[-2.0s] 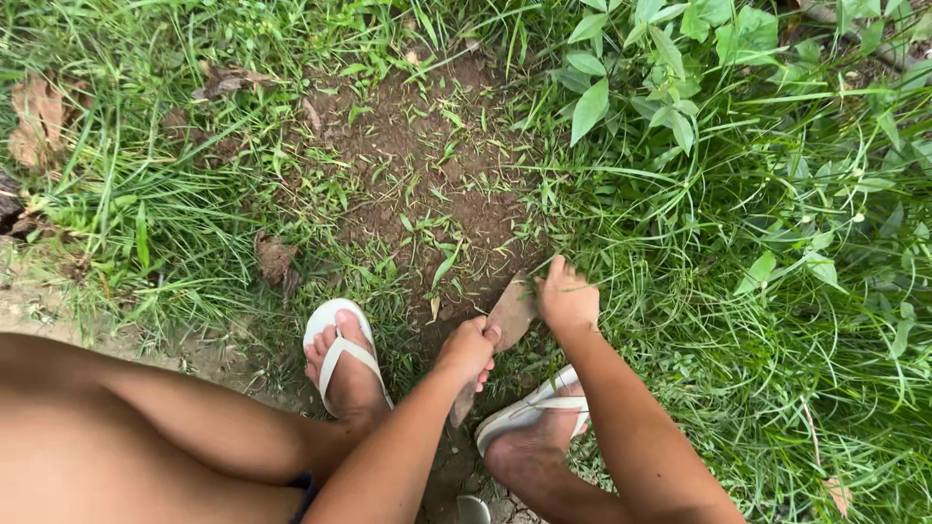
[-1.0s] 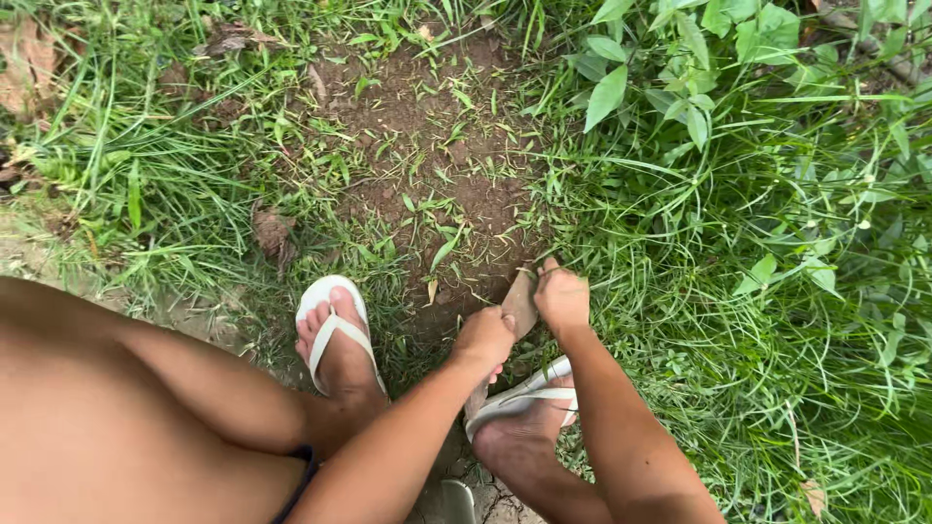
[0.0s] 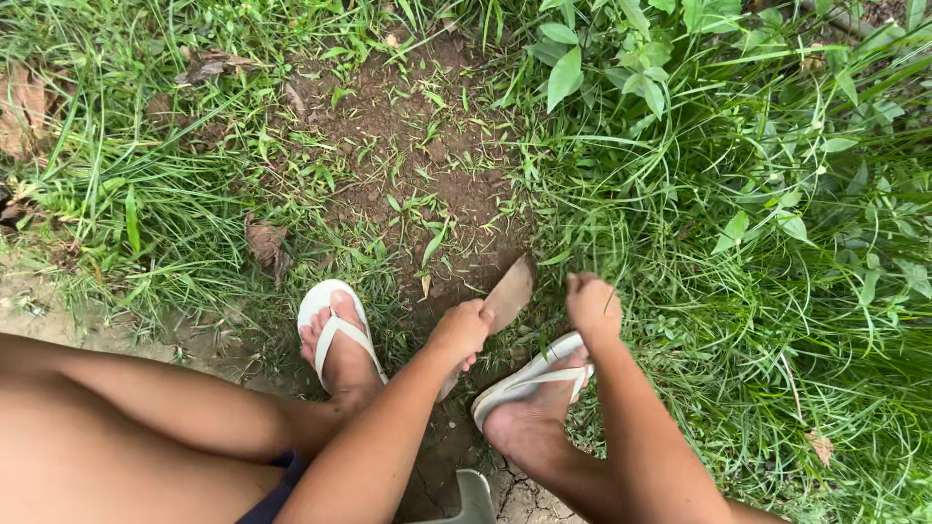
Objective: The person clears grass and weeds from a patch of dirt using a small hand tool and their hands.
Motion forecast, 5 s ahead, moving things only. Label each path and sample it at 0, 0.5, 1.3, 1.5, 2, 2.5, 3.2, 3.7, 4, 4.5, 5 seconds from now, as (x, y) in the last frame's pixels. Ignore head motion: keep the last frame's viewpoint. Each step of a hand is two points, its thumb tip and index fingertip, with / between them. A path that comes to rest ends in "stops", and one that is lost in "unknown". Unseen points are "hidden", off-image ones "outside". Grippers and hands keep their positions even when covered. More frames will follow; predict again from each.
flat rusty weeding blade: (486, 316) (471, 300) (493, 330) (524, 330) (493, 304) (489, 322) (534, 308) (499, 278) (499, 274) (491, 265) (517, 286)
handful of pulled grass: (594, 256) (558, 279) (559, 265) (569, 273) (582, 270) (582, 253) (580, 260) (592, 258) (553, 258) (587, 227) (585, 230)
left hand: (489, 312)/(487, 317) (473, 296)/(475, 303) (496, 320)/(500, 327) (526, 329)/(524, 326) (497, 300)/(495, 312) (492, 317)/(492, 323) (532, 311)/(526, 313) (500, 277)/(489, 278) (489, 282)/(485, 280) (486, 269)/(485, 278) (525, 277)/(523, 288)
right hand: (573, 274)/(577, 274) (540, 303)/(551, 309) (546, 287)/(552, 284) (563, 295)/(568, 285) (566, 301)/(566, 290) (568, 270)/(586, 261) (575, 273)/(581, 281) (580, 293)/(588, 295) (542, 284)/(552, 282) (569, 236)/(573, 231) (563, 240)/(583, 248)

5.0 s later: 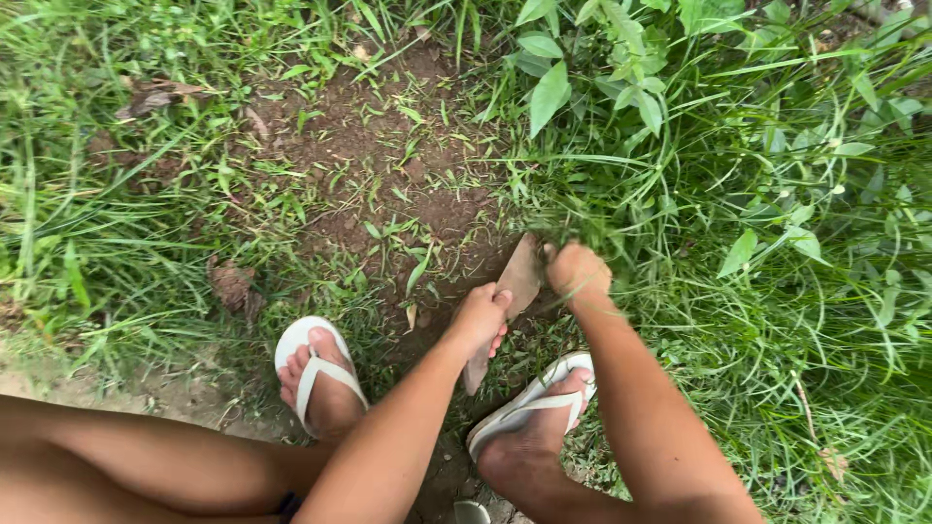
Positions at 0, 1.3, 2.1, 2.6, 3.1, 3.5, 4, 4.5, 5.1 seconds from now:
flat rusty weeding blade: (502, 303) (441, 286) (491, 305) (485, 333) (503, 335) (516, 341) (488, 329) (497, 323) (497, 329)
handful of pulled grass: (571, 236) (511, 258) (546, 274) (584, 281) (578, 272) (611, 287) (574, 267) (568, 263) (611, 276)
left hand: (510, 294)/(509, 304) (440, 288)/(430, 287) (489, 309)/(485, 310) (495, 327)/(491, 338) (511, 324)/(512, 327) (522, 334)/(514, 334) (494, 323)/(494, 328) (503, 316)/(502, 324) (498, 323)/(502, 323)
right hand: (549, 247)/(570, 254) (513, 283)/(509, 255) (536, 309)/(542, 297) (569, 300)/(577, 284) (573, 300)/(576, 298) (604, 303)/(610, 304) (565, 292)/(569, 258) (564, 273)/(563, 270) (598, 290)/(610, 281)

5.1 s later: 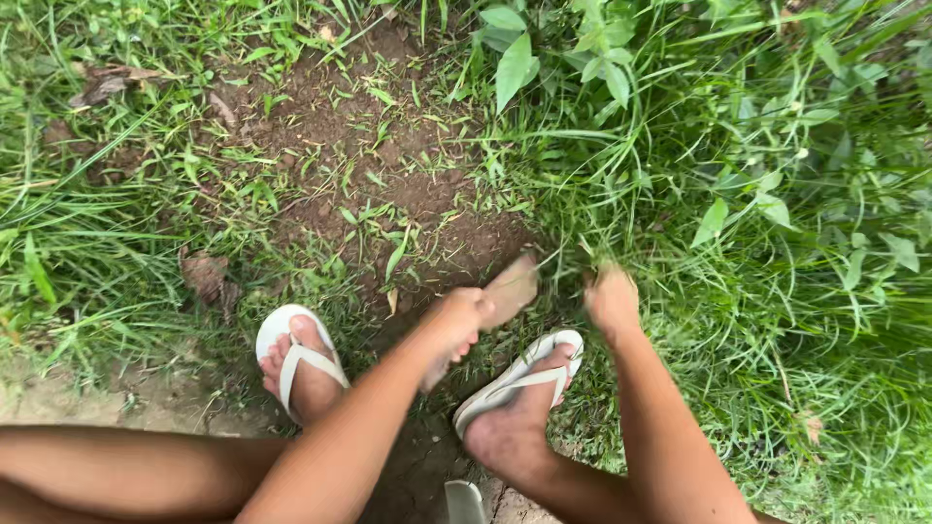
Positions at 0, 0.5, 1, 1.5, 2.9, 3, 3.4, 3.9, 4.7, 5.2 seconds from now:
flat rusty weeding blade: (485, 313) (469, 309) (496, 299) (524, 284) outside outside (225, 216) (461, 271) (450, 212) (466, 229)
handful of pulled grass: (597, 259) (543, 249) (549, 253) (588, 269) (41, 90) outside hidden hidden hidden hidden
left hand: (485, 307)/(489, 307) (476, 302)/(481, 305) (495, 299)/(493, 302) (520, 307)/(516, 304) outside outside (222, 219)/(220, 222) (464, 264)/(457, 263) (448, 207)/(448, 217) (463, 221)/(466, 222)
right hand: (585, 273)/(596, 264) (546, 263)/(549, 252) (544, 264)/(545, 264) (576, 295)/(584, 288) (27, 126)/(74, 100) outside/(38, 106) (284, 210)/(290, 193) (553, 251)/(552, 215) (511, 163)/(502, 127) (531, 168)/(535, 169)

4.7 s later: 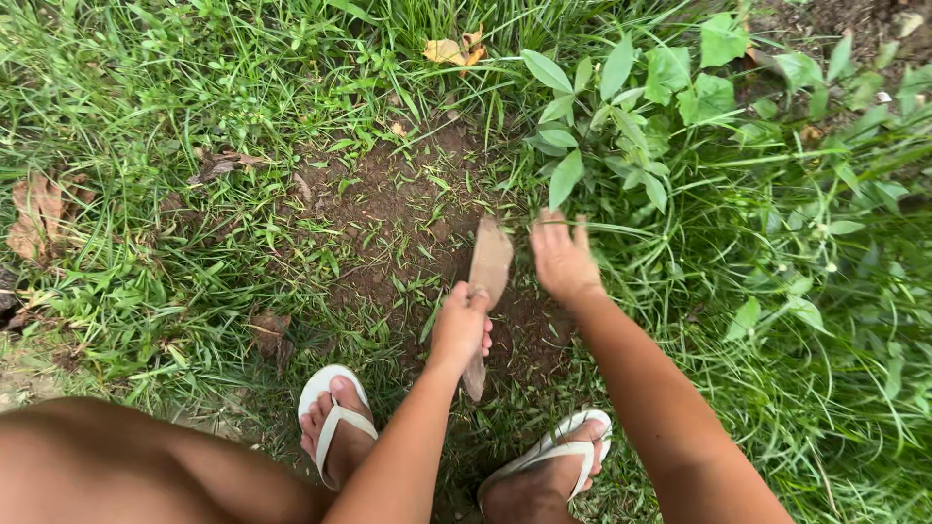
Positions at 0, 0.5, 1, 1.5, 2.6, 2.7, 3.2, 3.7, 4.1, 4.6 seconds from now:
flat rusty weeding blade: (484, 295) (498, 309) (529, 298) (496, 340) (494, 339) (503, 343) (520, 346) (552, 327) (527, 300) (479, 294)
clump of weeds with soil-covered roots: hidden (566, 233) (575, 265) (593, 255) (617, 277) (621, 274) (589, 284) (604, 283) (673, 254) (540, 261)
left hand: (482, 291)/(482, 299) (495, 303)/(497, 302) (510, 306)/(509, 306) (494, 332)/(498, 338) (494, 330)/(498, 330) (501, 338)/(506, 342) (526, 339)/(529, 344) (543, 340)/(543, 340) (523, 317)/(515, 315) (481, 289)/(471, 291)
right hand: (543, 249)/(536, 216) (560, 250)/(564, 249) (566, 283)/(569, 283) (573, 268)/(589, 264) (599, 286)/(612, 286) (602, 284)/(611, 291) (574, 297)/(593, 306) (595, 312)/(598, 309) (649, 287)/(655, 294) (559, 289)/(550, 272)

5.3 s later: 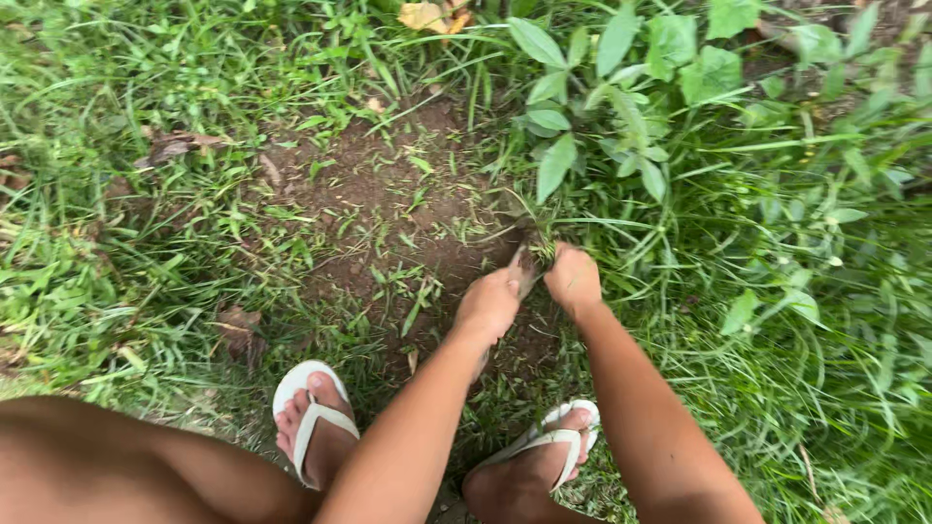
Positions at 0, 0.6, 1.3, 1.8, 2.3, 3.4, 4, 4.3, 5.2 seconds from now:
flat rusty weeding blade: (510, 288) (519, 301) (466, 245) (506, 332) (555, 303) (490, 353) (536, 343) (556, 328) (565, 243)
clump of weeds with soil-covered roots: (545, 242) (697, 314) (623, 324) (591, 253) (594, 267) (591, 279) (586, 294) (696, 332) (630, 355)
left hand: (514, 284)/(517, 285) (511, 306)/(506, 309) (466, 261)/(455, 257) (508, 323)/(507, 328) (550, 312)/(546, 314) (499, 347)/(495, 352) (536, 348)/(533, 348) (545, 342)/(542, 338) (564, 248)/(554, 249)
right hand: (555, 270)/(555, 260) (691, 331)/(694, 336) (626, 367)/(626, 339) (590, 269)/(594, 251) (592, 298)/(593, 293) (586, 312)/(593, 297) (587, 328)/(592, 322) (688, 352)/(692, 354) (623, 389)/(641, 389)

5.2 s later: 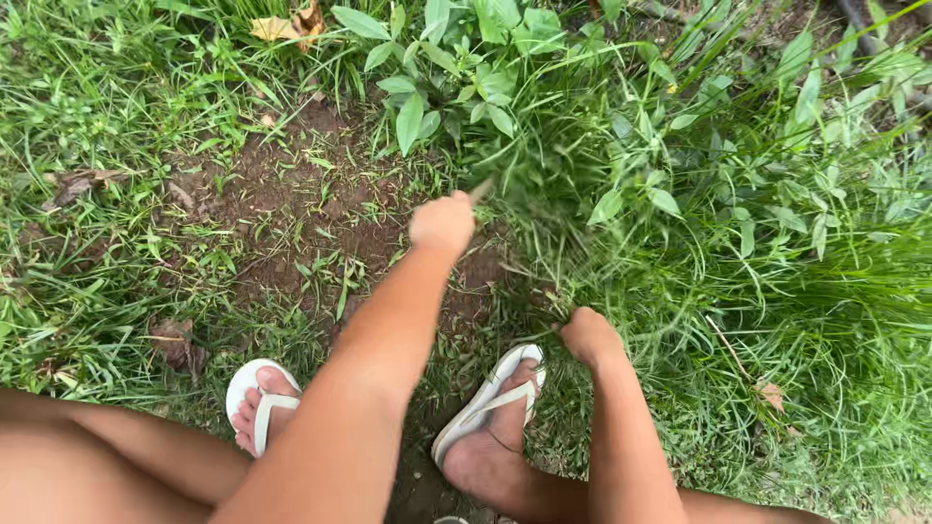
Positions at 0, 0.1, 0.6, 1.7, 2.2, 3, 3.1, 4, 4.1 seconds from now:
flat rusty weeding blade: (463, 207) (439, 200) (419, 289) (455, 318) (492, 288) (435, 378) (433, 372) (451, 359) (471, 341)
clump of weeds with soil-covered roots: (555, 298) (555, 301) (473, 243) (520, 247) (592, 283) (544, 277) (549, 271) (493, 278) (511, 282)
left hand: (461, 210)/(456, 215) (432, 203)/(429, 206) (418, 286)/(418, 291) (459, 307)/(461, 315) (482, 290)/(482, 291) (432, 369)/(436, 378) (435, 358)/(436, 370) (456, 345)/(458, 350) (465, 339)/(466, 336)
right hand: (554, 329)/(573, 328) (554, 330)/(574, 328) (485, 266)/(478, 255) (518, 263)/(527, 261) (588, 300)/(589, 292) (544, 316)/(555, 315) (548, 307)/(555, 300) (503, 303)/(504, 291) (518, 302)/(518, 292)

